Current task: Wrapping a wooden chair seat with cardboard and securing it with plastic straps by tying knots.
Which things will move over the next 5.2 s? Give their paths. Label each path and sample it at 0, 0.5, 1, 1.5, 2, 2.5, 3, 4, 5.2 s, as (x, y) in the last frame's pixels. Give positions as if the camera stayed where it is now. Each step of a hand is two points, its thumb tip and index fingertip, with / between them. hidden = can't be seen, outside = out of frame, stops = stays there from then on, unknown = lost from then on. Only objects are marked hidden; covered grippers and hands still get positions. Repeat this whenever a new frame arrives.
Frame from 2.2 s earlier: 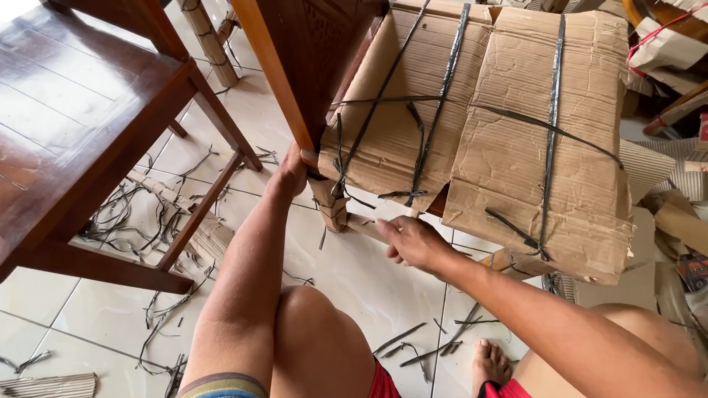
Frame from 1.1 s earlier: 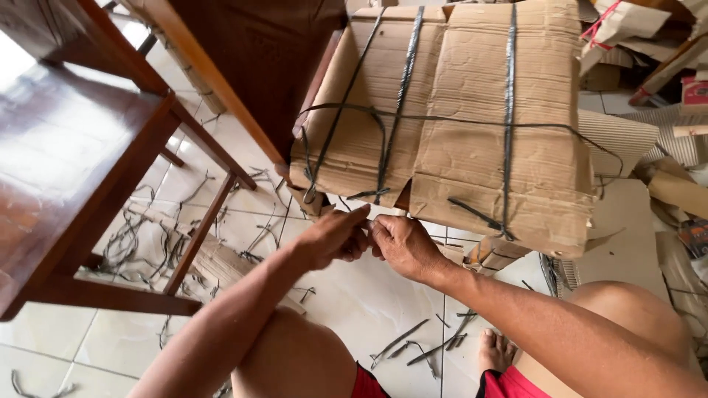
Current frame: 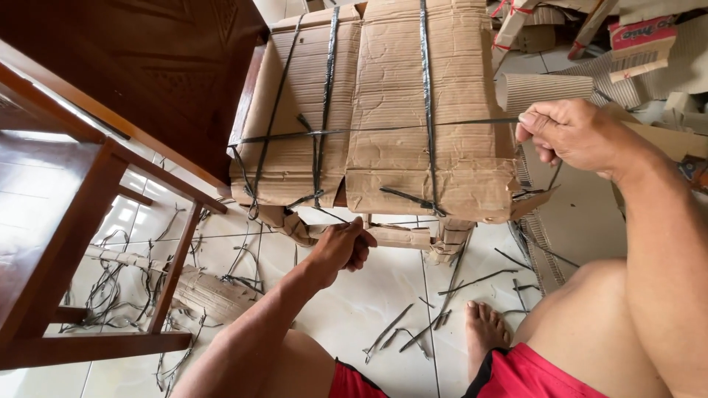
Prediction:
long black plastic strap: (382, 128) (391, 151) (383, 168) (385, 179) (371, 201) (369, 203) (370, 203) (365, 189) (360, 188)
left hand: (357, 218)/(371, 248) (404, 219)/(421, 247) (435, 221)/(449, 256) (447, 229)/(441, 262) (466, 227)/(474, 268) (476, 231)/(475, 267) (454, 234)/(451, 231) (446, 220)/(445, 214) (458, 197)/(453, 206)
right hand: (526, 121)/(523, 144) (566, 155)/(558, 177) (537, 195)/(538, 210) (524, 225)/(521, 235) (490, 245)/(503, 264) (497, 234)/(519, 254) (498, 240)/(512, 259) (509, 232)/(518, 249) (515, 185)/(508, 198)

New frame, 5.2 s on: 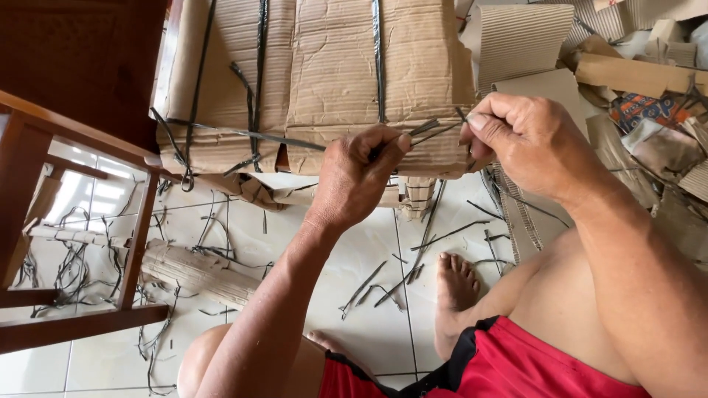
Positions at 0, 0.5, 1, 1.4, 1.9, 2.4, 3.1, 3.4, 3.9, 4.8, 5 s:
long black plastic strap: (310, 145) (308, 147) (315, 158) (309, 156) (294, 150) (282, 152) (282, 157) (281, 162) (280, 170) (283, 171) (277, 166)
short black plastic strap piece: (449, 233) (449, 233) (449, 233) (437, 239) (428, 260) (403, 157) (355, 151) (378, 136) (359, 153) (328, 188) (323, 132)
left hand: (408, 144)/(405, 154) (402, 124)/(403, 140) (402, 135)/(403, 144) (392, 142)/(399, 149) (377, 128)/(389, 132) (366, 120)/(383, 129) (379, 127)/(392, 126) (376, 135)/(389, 143) (381, 145)/(389, 163) (373, 133)/(385, 162) (370, 134)/(371, 138)
right hand: (474, 124)/(467, 140) (487, 160)/(477, 169) (476, 225)/(472, 226) (452, 255)/(447, 234) (443, 273)/(434, 279) (481, 141)/(476, 137) (400, 186)/(402, 186) (437, 140)/(424, 107) (393, 157)/(376, 123) (387, 142)/(386, 147) (403, 121)/(407, 148)

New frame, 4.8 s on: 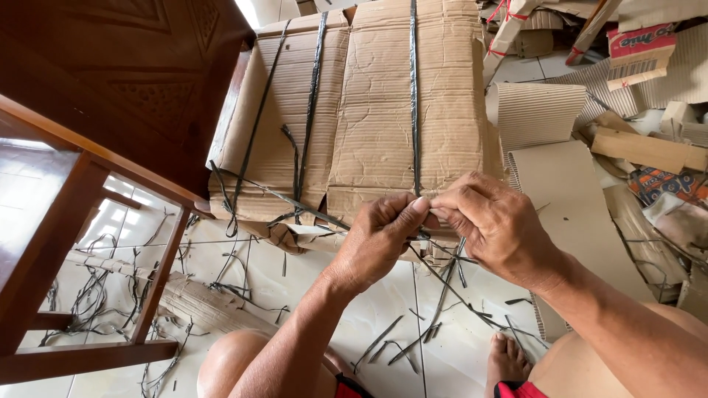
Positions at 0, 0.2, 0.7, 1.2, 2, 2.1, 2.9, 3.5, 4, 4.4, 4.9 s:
long black plastic strap: (335, 221) (329, 215) (319, 207) (323, 212) (327, 219) (326, 219) (330, 213) stops
short black plastic strap piece: (437, 271) (426, 216) (411, 203) (411, 204) (420, 216) (420, 215) (420, 209) (421, 210) (421, 211) (421, 209) (422, 203)
left hand: (425, 195)/(432, 222) (421, 196)/(419, 197) (408, 196)/(406, 206) (403, 193)/(409, 202) (422, 216)/(413, 211) (424, 214)/(419, 216) (422, 206)/(420, 202) (420, 204)/(420, 203) (418, 202)/(420, 202) (413, 211)/(418, 206) (418, 217)/(422, 215)
right hand: (436, 204)/(433, 208) (451, 186)/(453, 210) (422, 203)/(423, 215) (423, 201)/(422, 209) (422, 198)/(418, 207) (423, 198)/(419, 205) (425, 202)/(418, 197) (434, 205)/(428, 197) (427, 203)/(426, 199) (427, 197)/(429, 205) (435, 190)/(434, 201)

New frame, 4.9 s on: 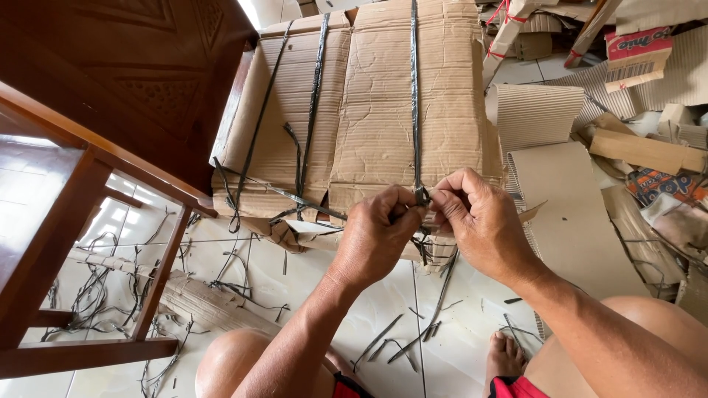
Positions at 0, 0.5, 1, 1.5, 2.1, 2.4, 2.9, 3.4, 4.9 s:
long black plastic strap: (334, 213) (336, 216) (340, 216) (340, 218) (344, 219) stops
short black plastic strap piece: (423, 201) (434, 197) (436, 207) (444, 202) (446, 206) (448, 203) (438, 212) (447, 215) (450, 210)
left hand: (418, 215)/(422, 214) (422, 207)/(430, 214) (422, 206)/(424, 227) (432, 209)/(433, 223) (441, 214)/(443, 214) (441, 210)/(447, 209) (434, 211)/(440, 227) (438, 214)/(438, 237) (432, 217)/(434, 232)
right hand: (435, 188)/(435, 199) (439, 191)/(431, 170) (437, 210)/(431, 200) (453, 202)/(444, 192) (456, 198)/(454, 202) (461, 195)/(458, 197) (442, 215)/(443, 207) (463, 201)/(465, 206) (478, 195)/(470, 197)

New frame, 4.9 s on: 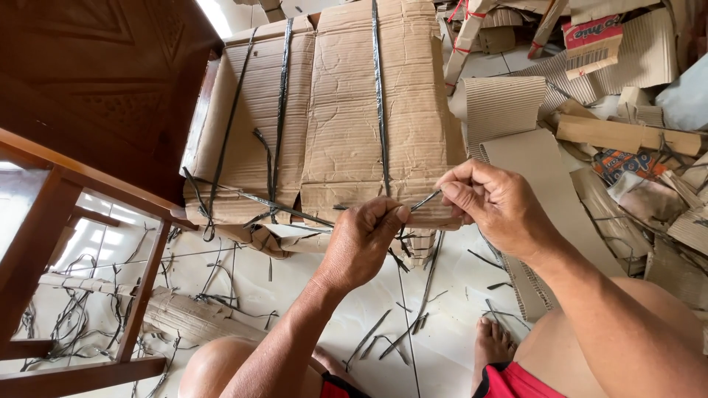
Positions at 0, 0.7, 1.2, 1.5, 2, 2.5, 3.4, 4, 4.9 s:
long black plastic strap: (323, 221) (323, 222) (320, 218) (324, 216) (326, 215) (332, 216) (326, 208) (353, 208) (295, 196)
short black plastic strap piece: (421, 202) (419, 211) (421, 202) (422, 193) (412, 177) (404, 181) (434, 178) (414, 184) (412, 182)
left hand: (404, 210)/(408, 225) (405, 212)/(409, 228) (399, 207)/(405, 222) (404, 198)/(412, 211) (401, 192)/(401, 199) (410, 199)/(413, 209) (415, 179)/(414, 193) (352, 164)/(346, 179) (319, 216)/(315, 231)
right hand: (447, 186)/(440, 188) (436, 197)/(438, 207) (448, 194)/(447, 200) (405, 223)/(411, 207) (410, 207)/(412, 213) (413, 189)/(410, 187) (433, 185)/(423, 169) (429, 175)/(426, 172) (429, 180)/(425, 168)

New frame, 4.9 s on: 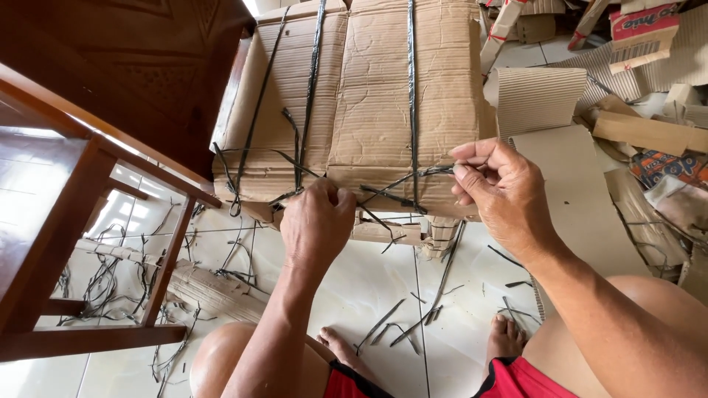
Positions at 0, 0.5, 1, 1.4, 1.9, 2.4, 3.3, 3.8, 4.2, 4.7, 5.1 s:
long black plastic strap: (321, 177) (325, 167) (326, 128) (325, 130) (388, 151) (395, 177) (386, 155) (370, 144) (372, 141) (366, 137) (363, 136)
short black plastic strap piece: (440, 169) (456, 172) (512, 148) (558, 159) (555, 173) (532, 178) (501, 162) (490, 147) (491, 147) (474, 137) (474, 137)
left hand: (343, 199)/(337, 214) (332, 186)/(336, 188) (334, 137)/(340, 132) (347, 126)/(352, 124) (454, 149)/(483, 160) (492, 179)/(518, 195) (484, 233)/(479, 229) (420, 265)/(418, 269) (379, 239)/(376, 245) (395, 237)/(395, 238) (404, 244)/(400, 248)
right hand: (458, 167)/(455, 156) (472, 166)/(471, 150) (534, 134)/(537, 110) (588, 134)/(582, 106) (552, 201)/(534, 150) (521, 203)/(515, 173) (505, 151)/(510, 157) (501, 135)/(500, 138) (507, 140)/(503, 141) (434, 264)/(423, 269) (410, 231)/(403, 249)

